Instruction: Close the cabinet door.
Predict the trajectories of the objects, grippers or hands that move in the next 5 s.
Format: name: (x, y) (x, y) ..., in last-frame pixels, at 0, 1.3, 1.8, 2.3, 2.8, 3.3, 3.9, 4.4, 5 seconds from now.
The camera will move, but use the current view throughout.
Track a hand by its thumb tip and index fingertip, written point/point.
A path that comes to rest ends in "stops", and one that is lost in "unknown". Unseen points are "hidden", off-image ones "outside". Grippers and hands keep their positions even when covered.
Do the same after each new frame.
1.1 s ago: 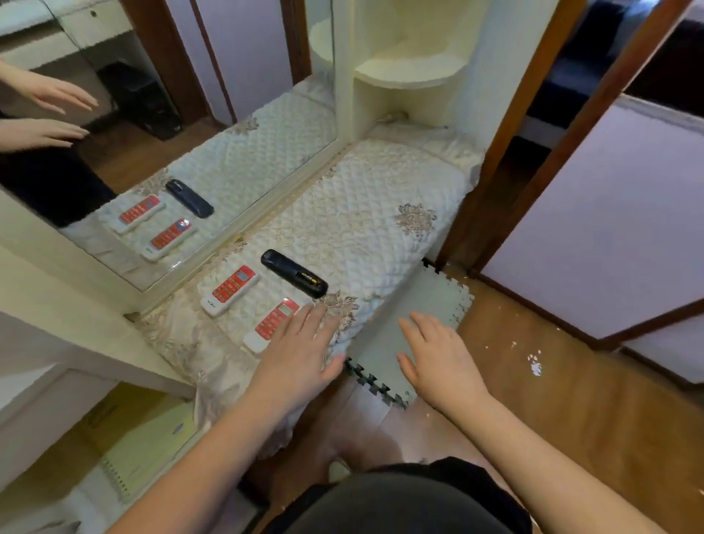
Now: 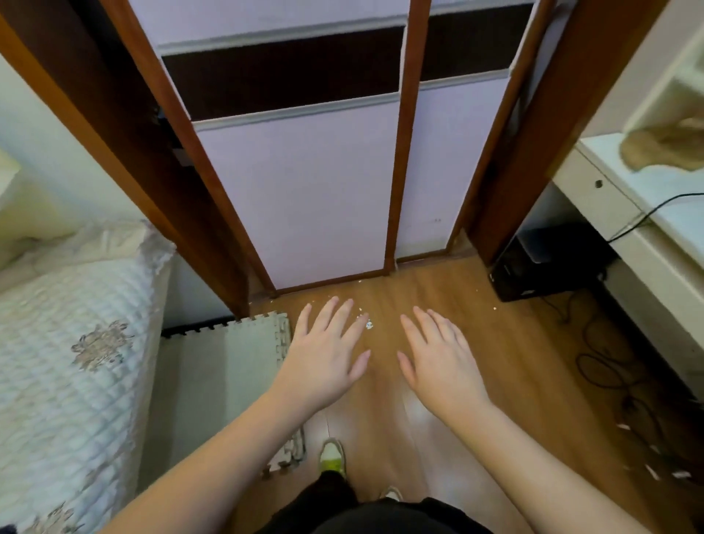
left hand: (369, 348)/(362, 316) (582, 132)/(605, 98) (678, 58)/(703, 23) outside outside outside outside outside outside
right hand: (401, 355)/(407, 320) (599, 169)/(632, 138) (703, 123)/outside (702, 33)/outside outside outside outside outside outside

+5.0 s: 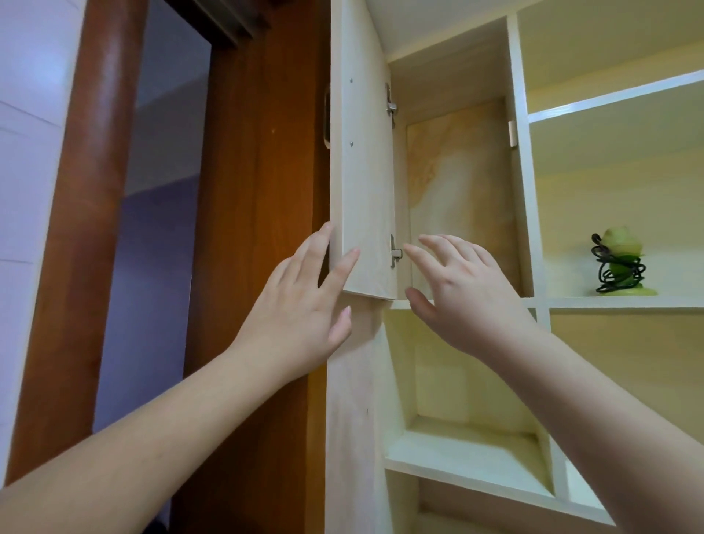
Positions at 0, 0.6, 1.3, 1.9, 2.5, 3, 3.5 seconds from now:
cream cabinet door with handle: (364, 149) (379, 149) (434, 172) (449, 177) (455, 185) (457, 184) (460, 180)
left hand: (351, 305)/(351, 245) (398, 300)/(375, 227) (482, 284)/(468, 234) (507, 284)/(505, 240) (511, 287)/(505, 247) (505, 288)/(503, 248) (520, 303)/(513, 264)
right hand: (411, 286)/(412, 246) (416, 229)/(387, 179) (516, 238)/(469, 211) (530, 255)/(512, 221) (519, 280)/(518, 235) (520, 268)/(516, 234) (560, 291)/(556, 258)

